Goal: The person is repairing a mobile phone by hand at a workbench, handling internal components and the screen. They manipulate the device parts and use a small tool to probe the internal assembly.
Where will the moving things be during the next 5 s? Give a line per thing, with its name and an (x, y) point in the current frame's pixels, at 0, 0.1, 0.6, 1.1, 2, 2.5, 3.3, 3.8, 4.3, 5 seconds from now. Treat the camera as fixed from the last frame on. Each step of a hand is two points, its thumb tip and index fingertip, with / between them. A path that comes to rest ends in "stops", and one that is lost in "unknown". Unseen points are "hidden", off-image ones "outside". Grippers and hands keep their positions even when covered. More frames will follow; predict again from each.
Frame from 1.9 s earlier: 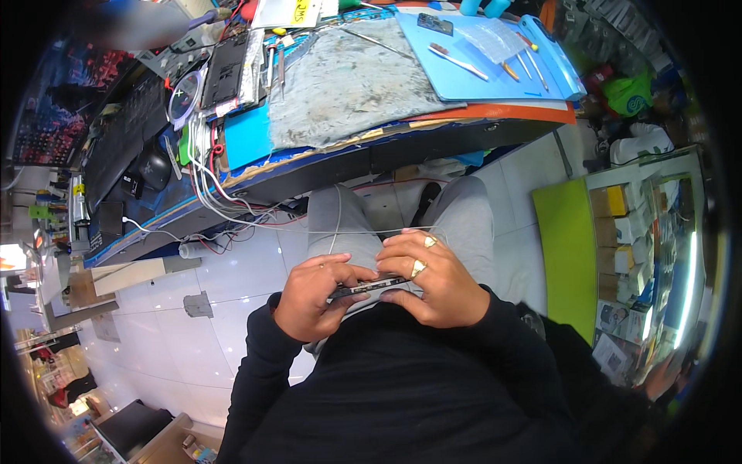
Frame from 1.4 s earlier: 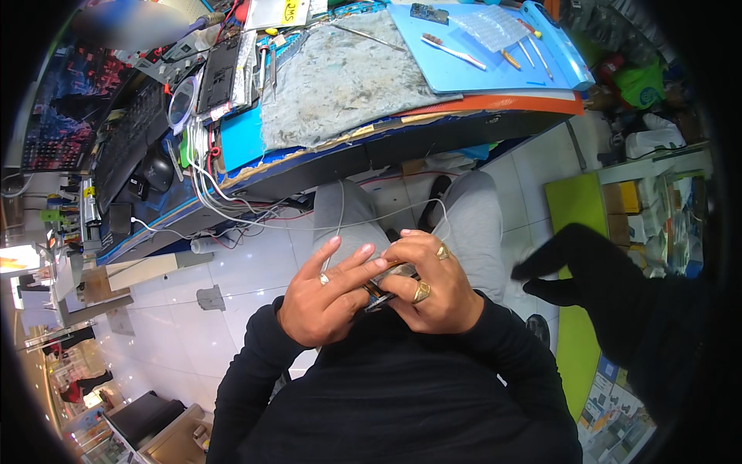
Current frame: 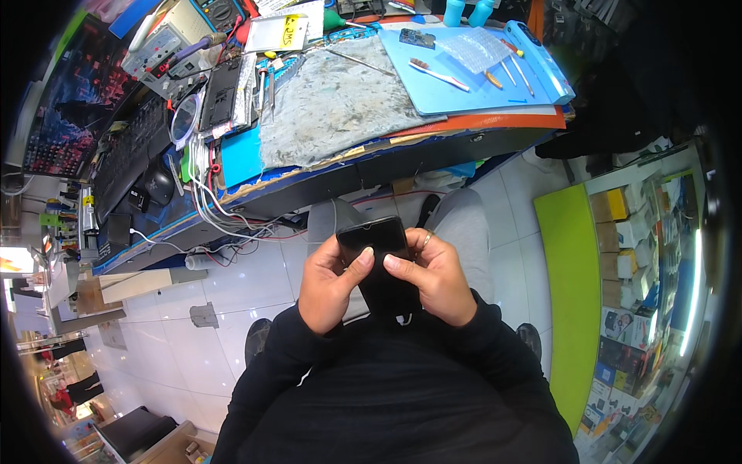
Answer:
black smartphone with exposed back: (380, 266) (380, 263) (379, 259) (374, 242) (343, 97) (347, 104) (348, 103) (346, 103) (342, 101) (340, 101)
left hand: (370, 253)/(374, 234) (371, 248)/(375, 232) (368, 241)/(373, 225) (356, 229)/(365, 209) (294, 81)/(361, 79) (310, 82)/(366, 84) (313, 85)/(363, 83) (311, 82)/(366, 81) (306, 83)/(357, 77) (304, 83)/(355, 76)
right hand: (387, 259)/(384, 246) (388, 254)/(384, 243) (388, 249)/(382, 236) (387, 230)/(381, 213) (367, 61)/(356, 74) (410, 54)/(372, 72) (416, 49)/(376, 72) stops

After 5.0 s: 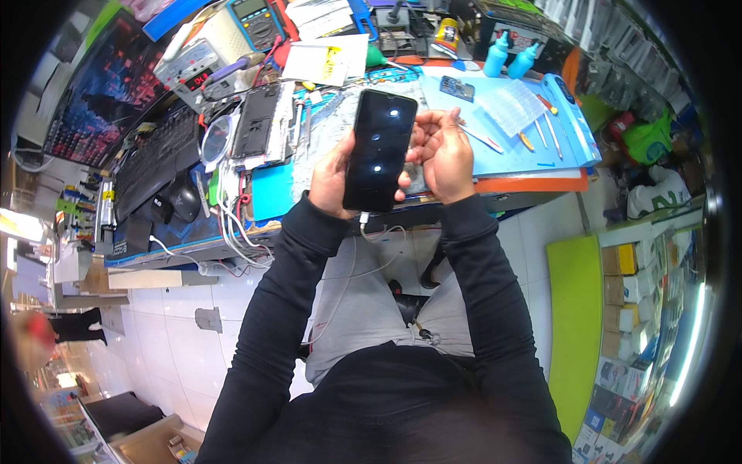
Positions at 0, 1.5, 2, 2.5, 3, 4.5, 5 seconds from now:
black smartphone with exposed back: (379, 152) (382, 152) (384, 152) (384, 152) (384, 152) (405, 138) (427, 121)
left hand: (345, 129)/(396, 127) (352, 130)/(399, 129) (353, 129)/(405, 133) (353, 128)/(402, 129) (353, 128)/(402, 128) (383, 111)/(428, 124) (402, 95)/(440, 105)
right hand: (459, 108)/(418, 121) (461, 107)/(422, 120) (462, 108)/(423, 120) (463, 107)/(423, 120) (464, 107)/(423, 119) (480, 94)/(447, 100) (482, 84)/(452, 94)

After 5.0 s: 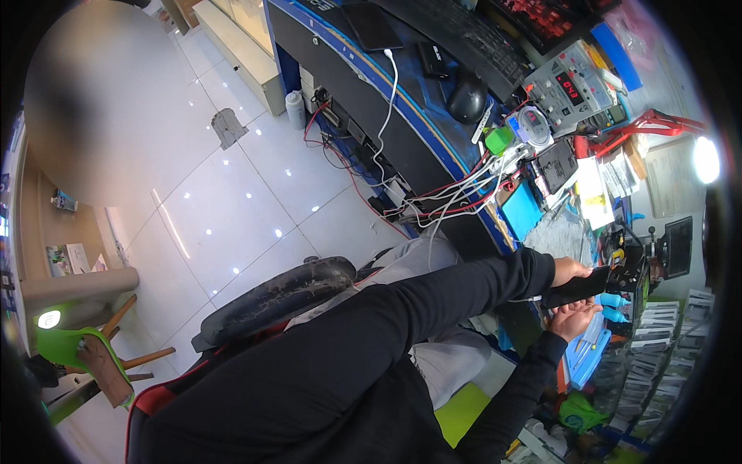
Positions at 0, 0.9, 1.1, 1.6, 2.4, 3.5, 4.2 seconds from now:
left hand: (588, 266)/(587, 292) (587, 272)/(590, 296) (588, 268)/(589, 291) (581, 266)/(580, 293) (579, 254)/(579, 282) stops

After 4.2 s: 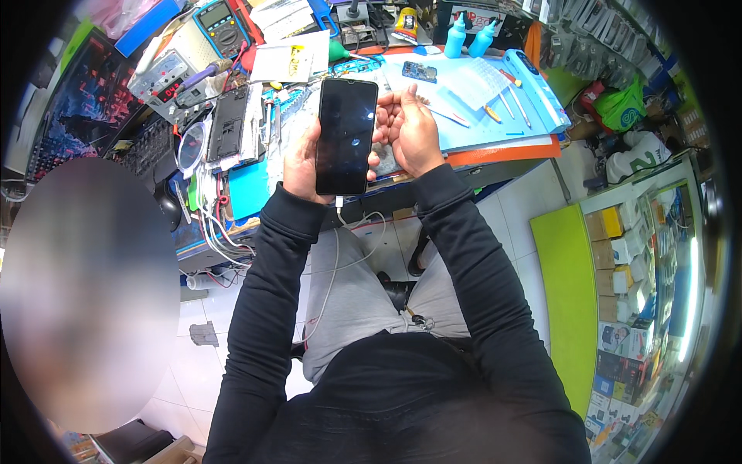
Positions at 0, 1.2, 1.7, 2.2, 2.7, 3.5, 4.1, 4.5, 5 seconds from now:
black smartphone with exposed back: (345, 137) (364, 131) (374, 121) (391, 111) (370, 126) (353, 142) stops
left hand: (311, 115)/(365, 114) (336, 110)/(381, 116) (351, 97)/(394, 100) (368, 89)/(403, 92) (347, 106)/(381, 107) (320, 118)/(367, 124) stops
right hand: (414, 83)/(381, 102) (426, 81)/(394, 93) (435, 70)/(405, 82) (442, 63)/(417, 78) (416, 79)/(395, 97) (373, 108)/(368, 112) (376, 115)/(364, 102) (379, 107)/(365, 104) (412, 82)/(369, 91)

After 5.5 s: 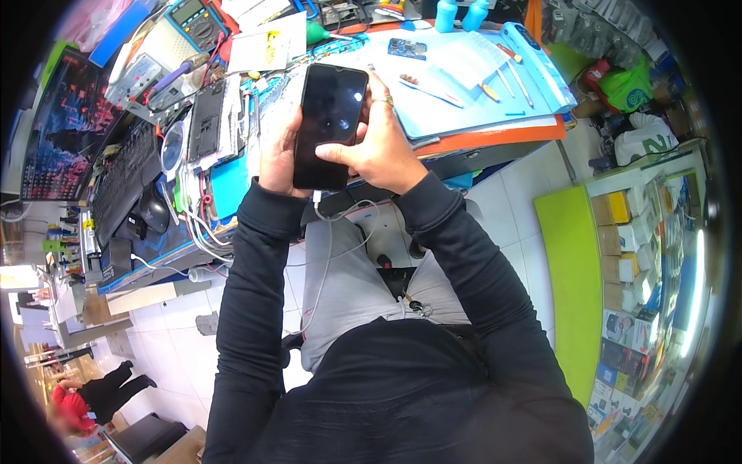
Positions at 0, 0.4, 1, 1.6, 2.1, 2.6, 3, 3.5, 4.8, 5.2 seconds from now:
black smartphone with exposed back: (329, 126) (328, 125) (326, 126) (327, 125) (329, 124) (329, 125) (328, 125) (330, 126) (352, 106) (319, 124)
left hand: (293, 105)/(341, 97) (289, 105)/(333, 98) (291, 104)/(345, 104) (292, 104)/(342, 103) (292, 105)/(341, 102) (294, 107)/(341, 102) (294, 105)/(345, 105) (295, 107)/(343, 107) (326, 86)/(366, 95) (281, 108)/(335, 96)
right hand: (322, 142)/(354, 76) (320, 124)/(340, 84) (332, 127)/(337, 106) (332, 121)/(334, 106) (333, 121)/(337, 112) (337, 126)/(337, 109) (337, 121)/(338, 114) (337, 122)/(339, 115) (354, 155)/(370, 113) (342, 192)/(360, 134)

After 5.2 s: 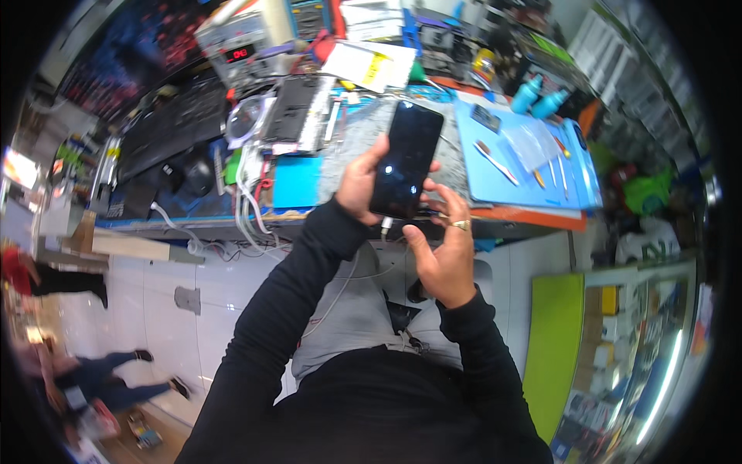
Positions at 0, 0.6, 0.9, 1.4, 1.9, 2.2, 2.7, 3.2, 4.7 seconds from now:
black smartphone with exposed back: (406, 160) (394, 158) (410, 164) (407, 177) (404, 179) (404, 177) (403, 181) (392, 183) (415, 180)
left hand: (380, 131)/(426, 141) (375, 131)/(410, 138) (420, 188)/(427, 153) (424, 202)/(431, 171) (419, 202)/(425, 172) (418, 200)/(424, 173) (418, 205)/(426, 173) (419, 204)/(423, 182) (441, 203)/(443, 172)
right hand: (410, 228)/(444, 186) (442, 255)/(461, 228) (453, 259)/(469, 231) (446, 263)/(464, 235) (444, 264)/(464, 238) (447, 264)/(464, 240) (468, 226)/(476, 211) (414, 127)/(417, 119) (302, 117)/(308, 89)

